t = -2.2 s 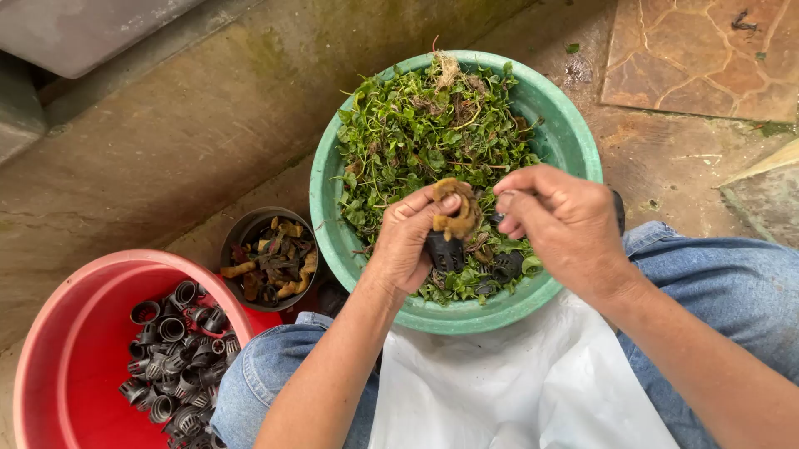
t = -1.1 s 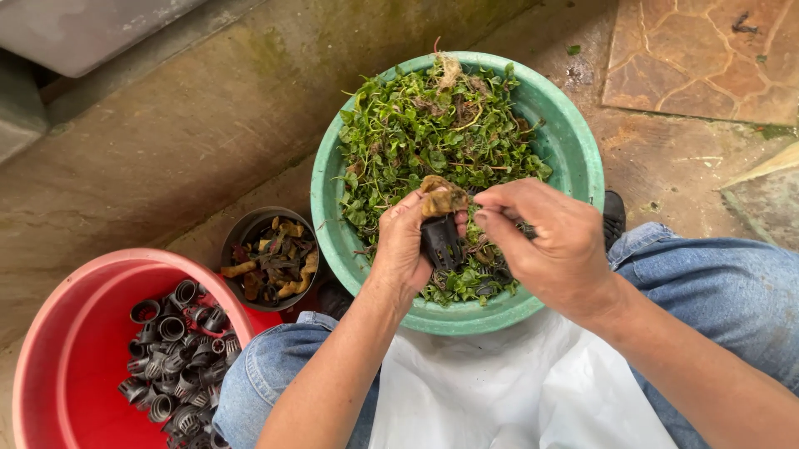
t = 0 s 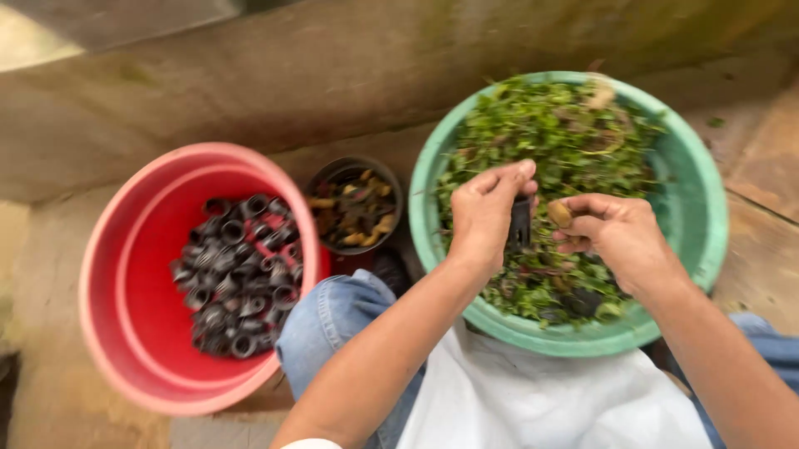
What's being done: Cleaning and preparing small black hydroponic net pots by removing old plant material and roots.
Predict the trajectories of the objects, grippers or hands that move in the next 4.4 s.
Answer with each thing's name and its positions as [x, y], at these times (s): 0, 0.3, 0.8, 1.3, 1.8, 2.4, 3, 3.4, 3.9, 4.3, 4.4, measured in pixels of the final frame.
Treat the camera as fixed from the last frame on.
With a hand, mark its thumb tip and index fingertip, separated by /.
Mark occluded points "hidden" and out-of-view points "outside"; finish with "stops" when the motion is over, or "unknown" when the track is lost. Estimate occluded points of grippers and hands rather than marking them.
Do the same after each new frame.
black plastic net pot: [519, 222] [397, 193] [506, 179] [671, 205] [650, 225] [634, 192] [648, 180] [613, 162] [615, 177] [692, 194] [737, 194]
left hand: [527, 167]/[531, 171] [371, 127]/[404, 134] [482, 111]/[519, 108] [606, 251]/[654, 165] [647, 260]/[672, 171] [613, 173]/[612, 178] [630, 196]/[633, 198] [576, 147]/[607, 169] [587, 161]/[608, 180] [611, 190]/[609, 187] [581, 183]/[586, 178]
right hand: [569, 219]/[556, 208] [420, 202]/[415, 199] [512, 222]/[528, 166] [668, 241]/[662, 202] [673, 242]/[690, 216] [653, 245]/[678, 229] [670, 204]/[682, 209] outside/[767, 223] [682, 224]/[674, 213] [687, 224]/[712, 173] [732, 217]/[762, 188]

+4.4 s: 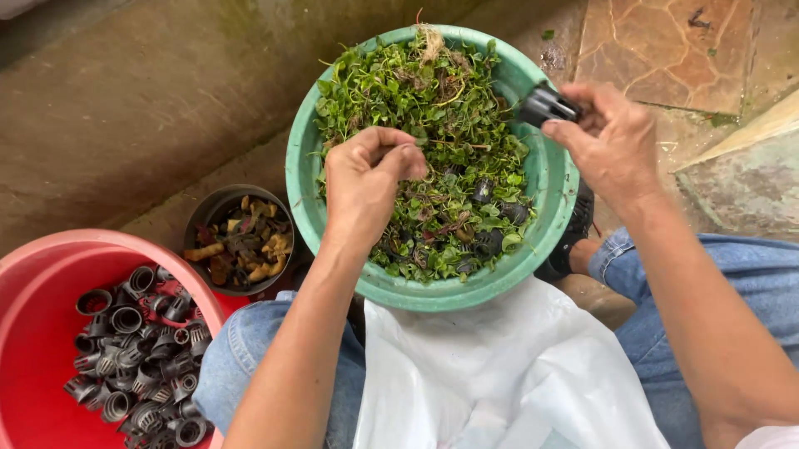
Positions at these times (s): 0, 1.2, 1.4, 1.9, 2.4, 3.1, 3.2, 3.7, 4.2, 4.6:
black plastic net pot: [547, 107] [186, 264] hidden hidden hidden hidden hidden hidden hidden hidden
leafy green sprig: hidden hidden hidden hidden [477, 196] [504, 177] [502, 182] hidden hidden hidden
dark wick strip tangled with roots: hidden hidden hidden hidden hidden [444, 137] [445, 136] [434, 156] [471, 152] [482, 150]
left hand: [410, 148]/[414, 141] [398, 168]/[382, 125] [307, 145]/[297, 109] [333, 125]/[308, 98] [371, 143]/[366, 118] [431, 181]/[435, 125] [435, 169]/[433, 110] [427, 164]/[429, 150] [471, 171]/[467, 97] [472, 152]/[478, 148]
right hand: [550, 129]/[562, 95] [204, 283]/[209, 246] [305, 269]/[306, 242] [427, 244]/[407, 199] [489, 193]/[482, 185] [521, 158]/[499, 154] [520, 164]/[498, 165] [464, 202]/[454, 181] [495, 158]/[493, 154] [491, 156]/[490, 148]

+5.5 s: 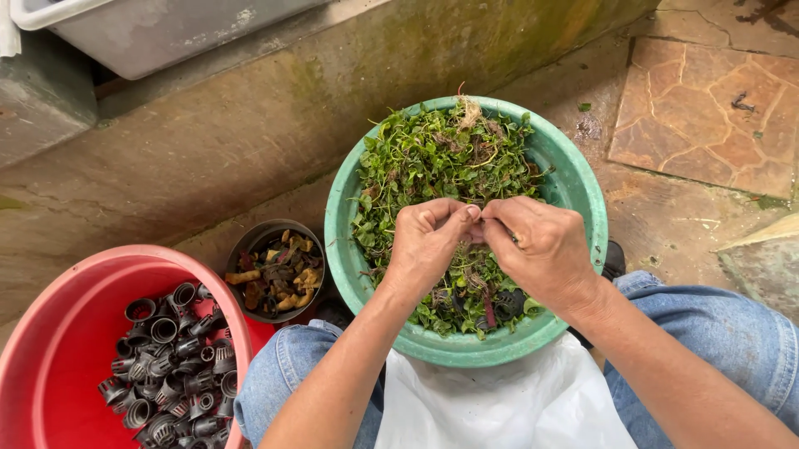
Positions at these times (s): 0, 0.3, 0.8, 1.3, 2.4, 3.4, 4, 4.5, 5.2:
dark wick strip tangled with roots: [481, 220] [466, 213] [481, 225] [481, 230] [456, 208] [466, 202] [481, 230] [479, 241] [469, 217]
left hand: [474, 211]/[483, 217] [443, 191]/[450, 201] [468, 207]/[474, 205] [469, 207]/[478, 210] [444, 189]/[446, 186] [456, 197]/[460, 197] [474, 210]/[479, 229] [473, 215]/[475, 229] [457, 198]/[459, 192]
right hand: [489, 219]/[489, 214] [494, 224]/[491, 221] [490, 219]/[489, 213] [484, 219]/[483, 215] [488, 229]/[488, 221] [513, 211]/[499, 199] [491, 226]/[487, 214] [487, 235]/[482, 229] [483, 230]/[483, 209]

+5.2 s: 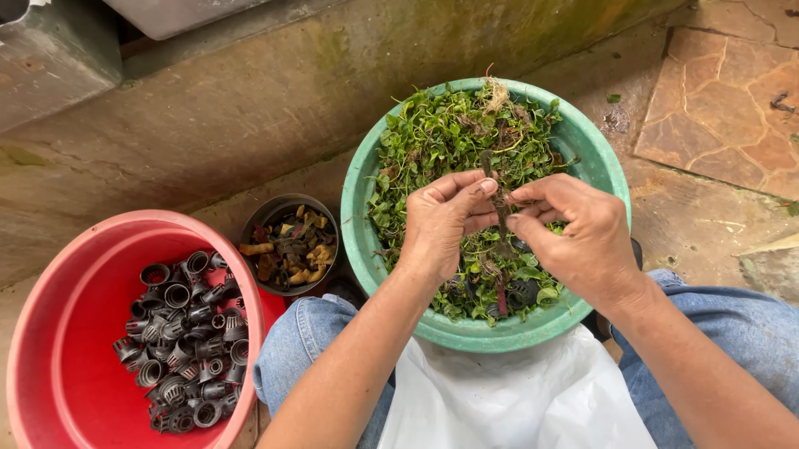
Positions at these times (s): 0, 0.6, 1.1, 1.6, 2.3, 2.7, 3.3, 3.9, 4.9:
dark wick strip tangled with roots: [498, 202] [515, 211] [516, 213] [521, 219] [513, 214] [520, 207] [509, 198] [507, 195] [527, 213]
left hand: [487, 182]/[488, 176] [508, 207]/[506, 185] [506, 210]/[513, 192] [515, 233]/[519, 215] [497, 197]/[496, 191] [501, 198]/[507, 192] [486, 183]/[490, 177] [484, 186]/[480, 180] [519, 218]/[521, 216]
right hand: [514, 216]/[515, 194] [531, 196]/[535, 196] [534, 204]/[528, 183] [589, 156]/[580, 159] [521, 207]/[525, 201] [524, 196]/[531, 188] [534, 200]/[530, 180] [564, 177]/[555, 175] [541, 198]/[536, 200]

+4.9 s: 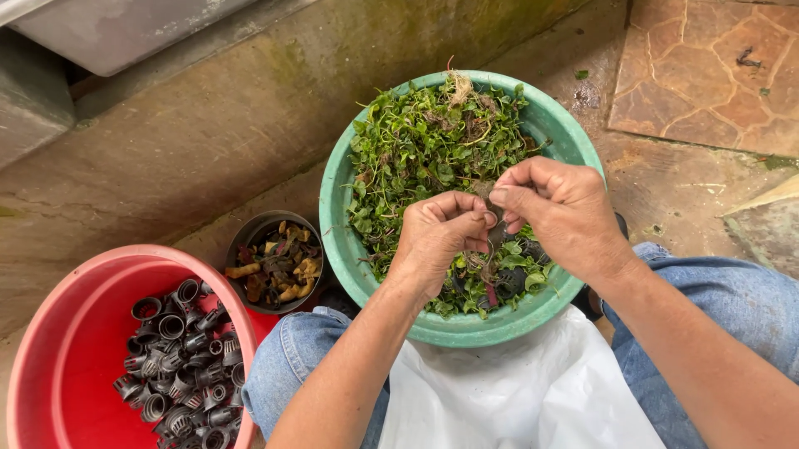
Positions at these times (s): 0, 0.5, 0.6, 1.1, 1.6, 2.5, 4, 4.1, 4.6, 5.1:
dark wick strip tangled with roots: [491, 210] [485, 196] [487, 200] [493, 208] [497, 219] [492, 219] [483, 189] [485, 192] [434, 175] [477, 200]
left hand: [485, 215]/[486, 213] [473, 206]/[475, 185] [474, 208]/[479, 185] [481, 221]/[489, 191] [479, 231]/[494, 197] [491, 220]/[496, 202] [471, 201]/[461, 160] [471, 196]/[458, 158] [434, 183]/[424, 161] [467, 198]/[442, 154]
right hand: [500, 193]/[497, 196] [527, 173]/[517, 166] [515, 185]/[513, 170] [535, 177]/[528, 177] [540, 169]/[533, 169] [548, 176]/[539, 172] [511, 211]/[503, 202] [514, 208]/[503, 206] [526, 197]/[517, 195] [492, 218]/[495, 201]

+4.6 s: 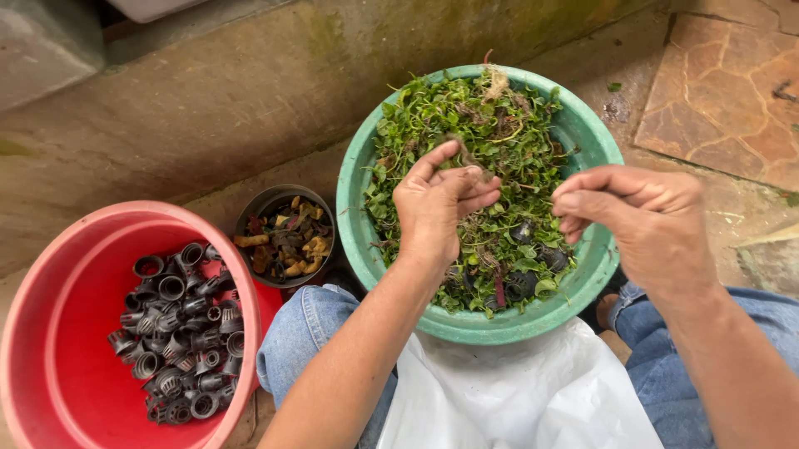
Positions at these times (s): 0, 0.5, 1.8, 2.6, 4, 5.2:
dark wick strip tangled with roots: [472, 165] [516, 194] [530, 201] [534, 201] [518, 210] [516, 203]
left hand: [472, 172]/[462, 149] [505, 191]/[483, 144] [510, 205]/[508, 156] [518, 214]/[522, 161] [510, 211]/[518, 173] [504, 193]/[503, 178]
right hand: [573, 195]/[563, 193] [532, 214]/[537, 197] [579, 185]/[567, 188] [581, 191]/[573, 179] [598, 180]/[593, 172] [521, 220]/[520, 219]

